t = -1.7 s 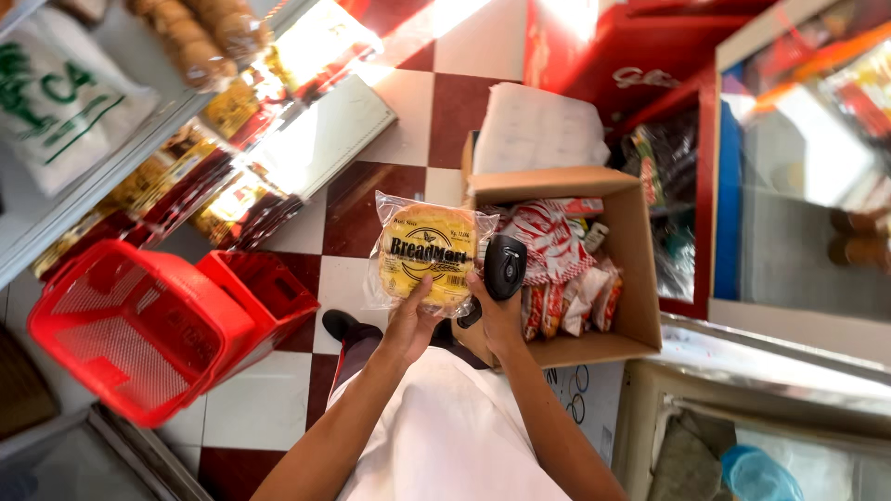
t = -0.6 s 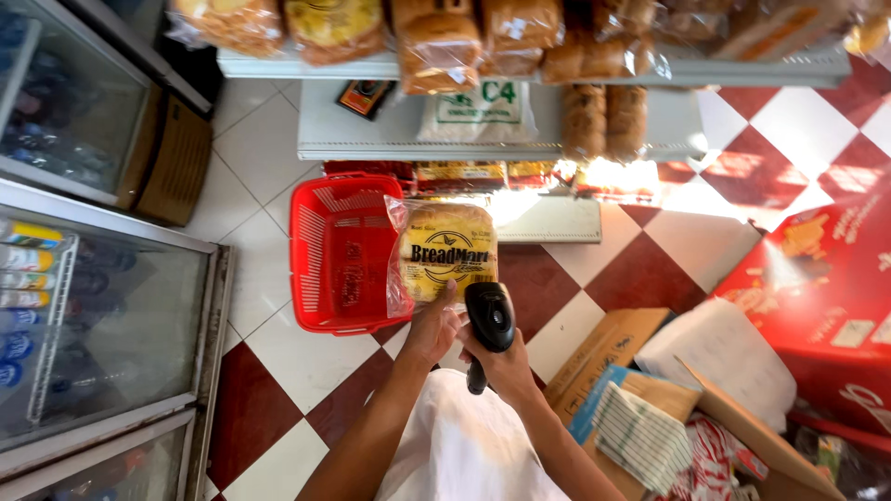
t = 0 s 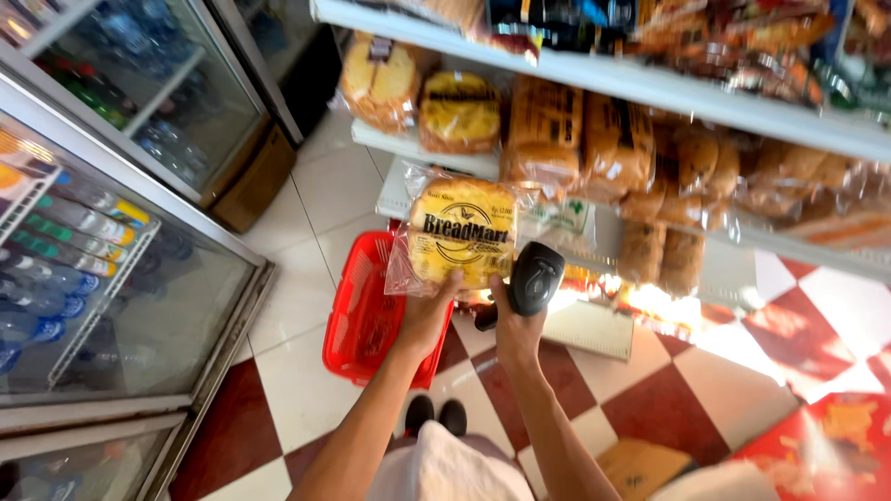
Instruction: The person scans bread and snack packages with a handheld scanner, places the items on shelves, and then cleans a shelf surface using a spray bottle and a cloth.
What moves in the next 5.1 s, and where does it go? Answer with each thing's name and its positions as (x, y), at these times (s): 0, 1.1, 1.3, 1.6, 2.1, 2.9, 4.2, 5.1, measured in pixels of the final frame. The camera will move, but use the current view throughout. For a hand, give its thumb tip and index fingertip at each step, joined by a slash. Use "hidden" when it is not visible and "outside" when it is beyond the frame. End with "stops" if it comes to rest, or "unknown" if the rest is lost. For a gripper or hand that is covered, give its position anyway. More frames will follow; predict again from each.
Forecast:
BreadMart bread package with yellow label: (461, 232) (460, 94) (461, 84) (461, 83) (460, 85) hidden hidden hidden
black handheld barcode scanner: (533, 280) (501, 161) (491, 147) (479, 150) (487, 191) outside outside outside
left hand: (456, 277)/(447, 253) (420, 131)/(405, 108) (428, 130)/(422, 105) (430, 127)/(427, 101) (432, 170)/(426, 142) outside outside outside
right hand: (494, 276)/(507, 268) (459, 161)/(488, 152) (452, 153)/(470, 135) (448, 155)/(466, 129) (448, 190)/(474, 179) outside outside outside

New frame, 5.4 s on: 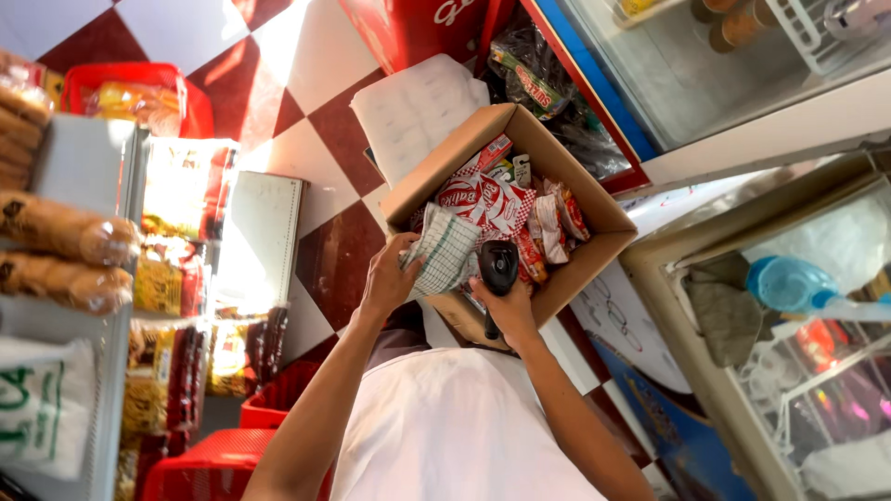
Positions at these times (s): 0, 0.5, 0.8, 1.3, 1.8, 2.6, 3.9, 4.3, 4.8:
black handheld barcode scanner: (498, 269) (457, 257) (448, 222) (434, 213) stops
white and green checked cloth: (443, 249) (423, 254) (422, 262) (422, 257) (426, 264) (404, 273) (404, 273) (404, 273) (422, 267)
open cardboard box of snacks: (508, 218) (508, 218) (508, 218) (506, 222) (508, 229) (509, 225) (506, 197) (506, 197) (509, 218)
left hand: (424, 259)/(417, 236) (404, 265)/(418, 248) (409, 264)/(421, 246) (433, 255)/(415, 246) (433, 264)/(426, 260) (379, 204)/(385, 215) (388, 135)/(375, 103) (389, 149)/(382, 135) (420, 266)/(398, 258)
right hand: (472, 283)/(478, 280) (434, 268)/(447, 268) (445, 253)/(461, 247) (526, 310)/(571, 303) (526, 335)/(544, 320) (420, 226)/(434, 208) (408, 160)/(423, 149) (425, 137)/(431, 130) (515, 291)/(553, 280)

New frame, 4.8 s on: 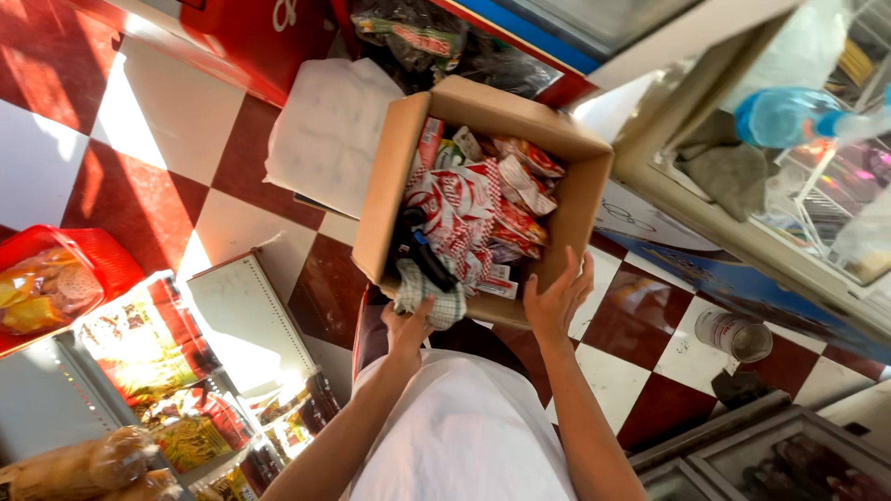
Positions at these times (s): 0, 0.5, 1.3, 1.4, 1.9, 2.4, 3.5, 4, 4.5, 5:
white and green checked cloth: (429, 295) (429, 297) (394, 308) (368, 293) (253, 207) (262, 230) (462, 238) (595, 264) (740, 193) (773, 219)
open cardboard box of snacks: (483, 205) (485, 215) (465, 207) (440, 188) (345, 111) (342, 113) (357, 124) stops
blue spray bottle: (789, 120) (789, 120) (789, 120) (789, 120) (789, 120) (789, 120) (789, 120) (789, 120) (789, 120) (767, 153)
olive-brown rag: (724, 167) (724, 167) (724, 167) (724, 167) (724, 167) (724, 167) (724, 167) (724, 167) (725, 166) (807, 212)
left hand: (429, 301)/(402, 302) (433, 293)/(434, 292) (398, 312)/(401, 306) (371, 297)/(374, 290) (243, 198)/(255, 202) (244, 214)/(227, 248) (433, 247)/(432, 233) (621, 217)/(608, 217) (808, 171)/(846, 86) (845, 182)/(850, 151)
right hand: (535, 278)/(567, 252) (565, 305)/(565, 287) (568, 321)/(565, 305) (542, 306)/(541, 291) (415, 224)/(427, 214) (403, 221)/(452, 187) (483, 248)/(492, 237) (692, 234)/(686, 233) (730, 198)/(764, 185) (811, 222)/(841, 214)

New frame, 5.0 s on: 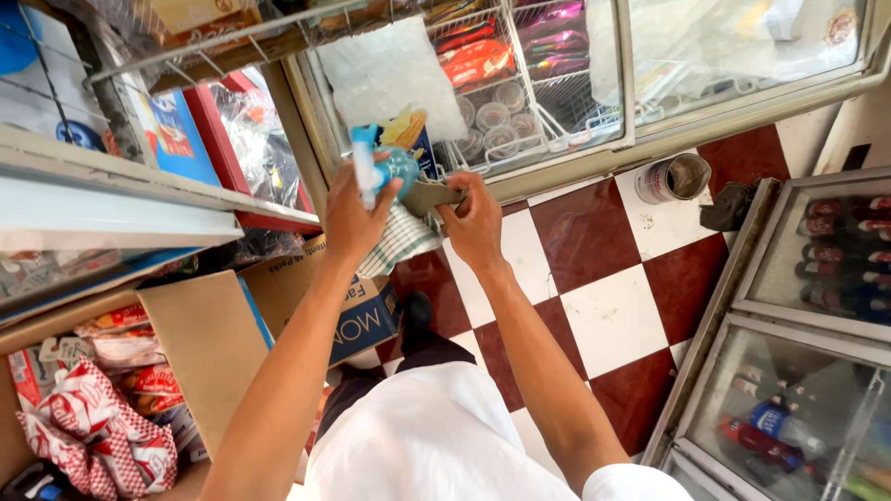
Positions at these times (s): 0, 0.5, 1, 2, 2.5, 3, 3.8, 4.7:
white and green checked cloth: (398, 239) (291, 401) outside outside outside outside outside outside
blue spray bottle: (384, 170) (265, 347) outside outside outside outside outside outside
olive-brown rag: (433, 198) (330, 300) outside outside outside outside outside outside
left hand: (400, 183)/(384, 157) (234, 369)/(227, 353) outside outside outside outside outside outside
right hand: (440, 204)/(447, 186) (351, 307)/(350, 310) outside outside outside outside outside outside

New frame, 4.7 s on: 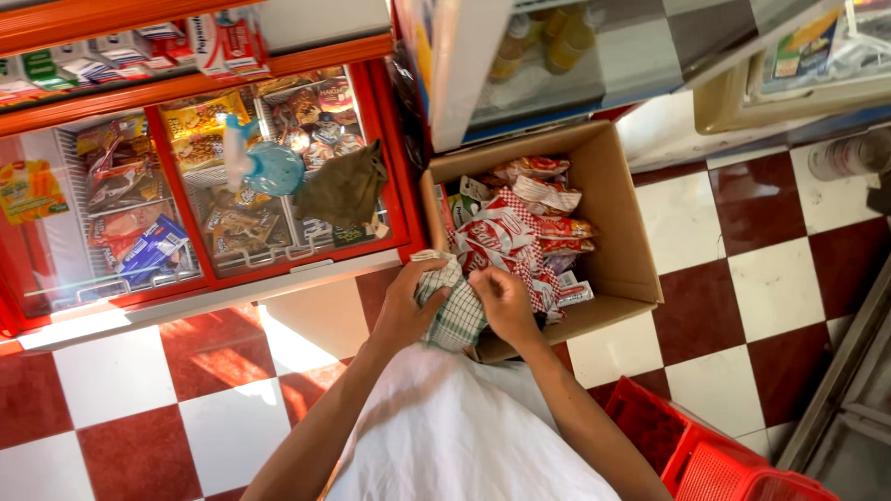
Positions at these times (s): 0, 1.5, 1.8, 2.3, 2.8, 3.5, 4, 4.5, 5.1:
black handheld barcode scanner: hidden (434, 249) (515, 268) (560, 318) (573, 293) (513, 258) (469, 273) (487, 293) (535, 280)
white and green checked cloth: (451, 302) (360, 193) (352, 201) stops
red and white checkered snack packet: (490, 248) (490, 248) (490, 248) (510, 245) (531, 256) (449, 232) (407, 214) (437, 239) (477, 240)
left hand: (446, 290)/(441, 264) (339, 228)/(341, 206) (433, 257)/(437, 247) (504, 284)/(521, 262) (508, 287)/(516, 269) (427, 265)/(445, 230) (385, 244)/(400, 209) (421, 262)/(433, 233) (469, 265)/(473, 234)
right hand: (472, 276)/(469, 286) (412, 271)/(421, 270) (488, 274)/(495, 270) (545, 314)/(544, 312) (564, 294)/(554, 292) (466, 268)/(486, 249) (423, 271)/(448, 262) (444, 290)/(468, 282) (499, 287)/(515, 276)

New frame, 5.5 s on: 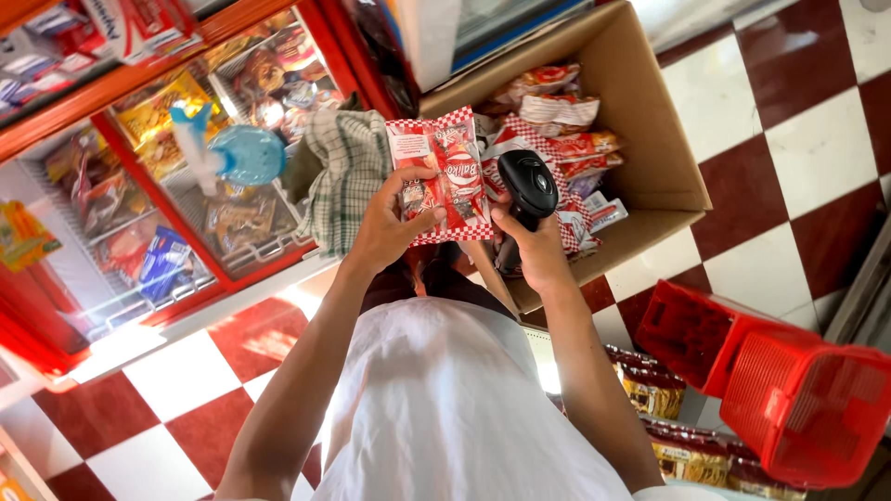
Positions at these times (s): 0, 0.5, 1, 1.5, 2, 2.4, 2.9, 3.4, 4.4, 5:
black handheld barcode scanner: (526, 189) (481, 187) (473, 193) (487, 187) (553, 192) (494, 191) hidden hidden (457, 188) (457, 188)
white and green checked cloth: (344, 177) (344, 177) (344, 177) (344, 177) (344, 177) (344, 177) (344, 177) (344, 177) (344, 177) (325, 175)
red and white checkered snack packet: (440, 178) (397, 199) (387, 221) (398, 222) (383, 221) (440, 217) (469, 193) (436, 191) (224, 260) hidden
red and white checkered snack packet: (522, 143) (522, 143) (522, 143) (522, 143) (522, 143) (522, 143) (526, 158) (529, 141) (209, 254) (144, 225)
left hand: (443, 214)/(434, 178) (398, 238)/(388, 199) (381, 264)/(370, 217) (386, 247)/(369, 190) (373, 237)/(370, 207) (429, 231)/(429, 203) (465, 208)/(462, 185) (429, 207)/(427, 179) (217, 272)/(208, 248) (239, 238)/(209, 224)
right hand: (494, 216)/(502, 201) (441, 223)/(447, 207) (414, 239)/(428, 211) (430, 230)/(447, 204) (522, 210)/(525, 201) (487, 217)/(500, 192) (523, 172)/(553, 160) (561, 155)/(569, 154) (221, 220)/(210, 222) (322, 179)/(320, 135)

